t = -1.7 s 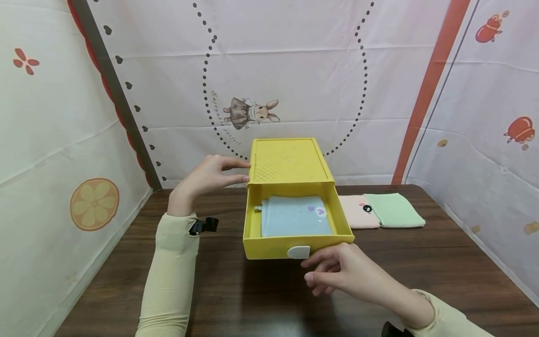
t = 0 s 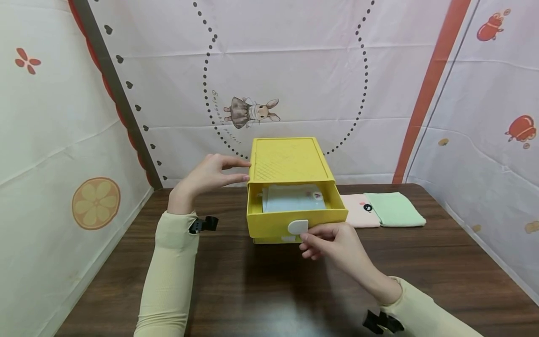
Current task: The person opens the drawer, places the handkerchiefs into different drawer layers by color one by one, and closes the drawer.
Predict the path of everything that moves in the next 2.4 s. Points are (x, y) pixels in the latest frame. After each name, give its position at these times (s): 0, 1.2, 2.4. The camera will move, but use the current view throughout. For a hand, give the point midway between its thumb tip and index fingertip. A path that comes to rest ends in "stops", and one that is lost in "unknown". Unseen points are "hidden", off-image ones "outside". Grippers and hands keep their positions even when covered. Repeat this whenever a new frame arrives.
yellow plastic drawer with white handle: (296, 212) (293, 200) (291, 195)
right hand: (298, 240) (294, 216) (292, 204)

